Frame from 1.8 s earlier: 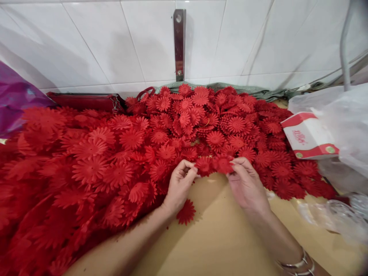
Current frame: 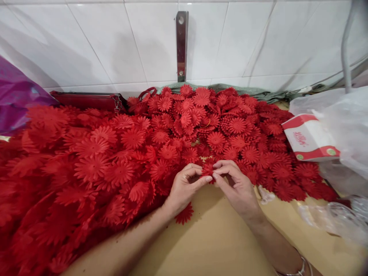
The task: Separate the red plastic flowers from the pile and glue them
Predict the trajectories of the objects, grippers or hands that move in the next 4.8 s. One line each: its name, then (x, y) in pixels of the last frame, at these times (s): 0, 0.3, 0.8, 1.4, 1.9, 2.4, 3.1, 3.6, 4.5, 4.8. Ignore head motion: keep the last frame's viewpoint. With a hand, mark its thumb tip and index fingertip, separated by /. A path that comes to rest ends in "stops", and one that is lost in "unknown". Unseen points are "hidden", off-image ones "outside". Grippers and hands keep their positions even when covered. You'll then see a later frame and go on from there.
stack of red plastic flowers: (209, 170) (209, 168) (201, 164) (205, 167) (210, 167) (209, 169) (212, 169) (203, 163) (211, 167) (210, 168)
red plastic flower: hidden hidden (235, 158) (203, 191) stops
left hand: (213, 177)/(209, 179) (212, 175)/(207, 178) (199, 166)/(200, 169) (204, 169)/(204, 171) (209, 173)/(211, 175) (211, 174)/(207, 179) (212, 175)/(208, 178) (204, 166)/(200, 169) (210, 174)/(211, 174) (214, 179)/(209, 175)
right hand: (216, 174)/(214, 176) (218, 171)/(217, 174) (237, 162)/(233, 159) (210, 180)/(207, 173) (214, 174)/(211, 169) (214, 175)/(210, 173) (222, 169)/(219, 172) (246, 157)/(234, 157) (217, 173)/(216, 168) (213, 175)/(211, 171)

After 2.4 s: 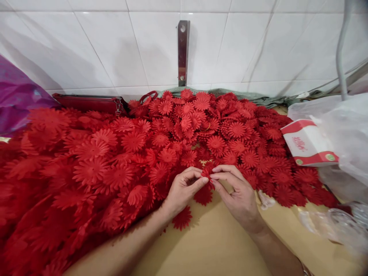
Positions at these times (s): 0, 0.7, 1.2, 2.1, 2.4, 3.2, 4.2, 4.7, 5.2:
stack of red plastic flowers: (209, 173) (211, 174) (202, 167) (211, 171) (210, 173) (209, 172) (214, 173) (233, 168) (213, 175)
left hand: (210, 179)/(207, 183) (211, 180)/(207, 182) (204, 170)/(199, 173) (209, 179)/(211, 178) (213, 184)/(209, 180) (212, 181)/(208, 182) (211, 181)/(208, 183) (200, 180)/(207, 184) (208, 179)/(208, 178)
right hand: (214, 179)/(210, 177) (222, 174)/(219, 176) (246, 161)/(234, 161) (216, 178)/(215, 173) (212, 180)/(211, 175) (214, 179)/(215, 180) (223, 172)/(221, 175) (230, 168)/(238, 163) (211, 179)/(217, 167)

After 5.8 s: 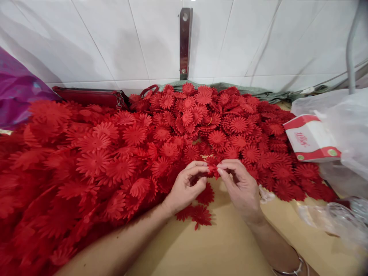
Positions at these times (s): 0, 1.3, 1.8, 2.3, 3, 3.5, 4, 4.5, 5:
stack of red plastic flowers: (213, 167) (203, 162) (209, 165) (209, 168) (205, 164) (209, 165) (209, 168) (205, 168) (209, 168)
red plastic flower: hidden hidden hidden hidden (231, 157) (219, 203) stops
left hand: (211, 178)/(214, 174) (198, 171)/(197, 158) (209, 171)/(203, 160) (210, 172)/(203, 162) (203, 166)/(196, 158) (206, 169)/(199, 159) (212, 172)/(213, 173) (212, 174)/(208, 175) (214, 176)/(212, 174)
right hand: (219, 170)/(217, 170) (216, 172)/(210, 171) (212, 173)/(214, 168) (212, 174)/(210, 171) (235, 163)/(229, 168) (216, 171)/(218, 163) (215, 173)/(215, 170) (212, 174)/(210, 171) (216, 172)/(211, 173)

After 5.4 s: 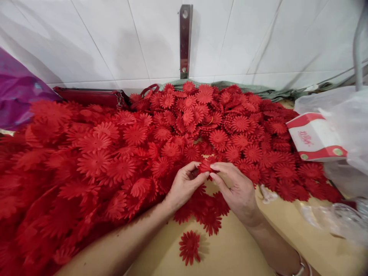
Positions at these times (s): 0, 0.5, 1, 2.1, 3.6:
stack of red plastic flowers: (207, 167) (212, 168) (205, 166) (195, 157) (209, 166)
red plastic flower: hidden hidden (233, 157) (227, 170) (216, 226)
left hand: (213, 173)/(209, 171) (217, 174)/(212, 174) (204, 168)/(202, 169) (193, 161)/(194, 159) (210, 168)/(206, 174)
right hand: (214, 174)/(211, 169) (221, 170)/(218, 172) (239, 160)/(237, 159) (222, 166)/(222, 172) (213, 174)/(217, 167)

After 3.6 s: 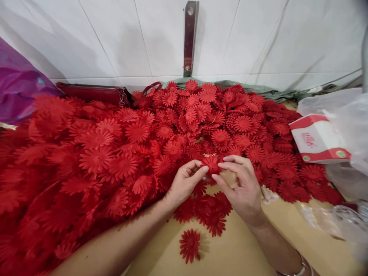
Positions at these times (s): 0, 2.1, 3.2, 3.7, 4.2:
stack of red plastic flowers: (212, 165) (198, 165) (211, 166) (199, 157) (210, 166)
left hand: (212, 167)/(207, 173) (203, 168)/(200, 168) (215, 172)/(205, 176) (200, 159)/(196, 162) (214, 172)/(207, 173)

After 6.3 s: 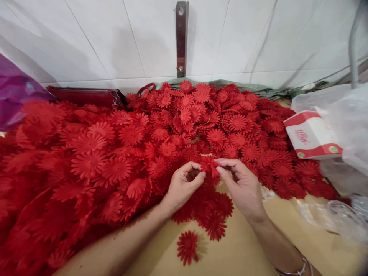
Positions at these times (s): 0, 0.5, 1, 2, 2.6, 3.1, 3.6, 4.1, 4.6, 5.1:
stack of red plastic flowers: (209, 166) (209, 165) (208, 167) (208, 169) (197, 160) (199, 158) (198, 160) (203, 162) stops
red plastic flower: hidden hidden hidden hidden (224, 159) (217, 166) (226, 167) (190, 212) stops
left hand: (210, 173)/(203, 173) (207, 176)/(206, 175) (213, 176)/(205, 173) (211, 175)/(205, 171) (198, 161)/(191, 156) (201, 165)/(200, 164) (201, 164)/(199, 165) (202, 166)/(199, 158) (211, 173)/(202, 164) (204, 165)/(197, 156)
right hand: (219, 168)/(217, 164) (218, 168)/(214, 166) (213, 174)/(216, 176) (214, 173)/(217, 177) (229, 162)/(234, 159) (218, 167)/(224, 161) (228, 165)/(229, 164) (219, 172)/(221, 169) (213, 173)/(209, 172) (234, 162)/(233, 162)

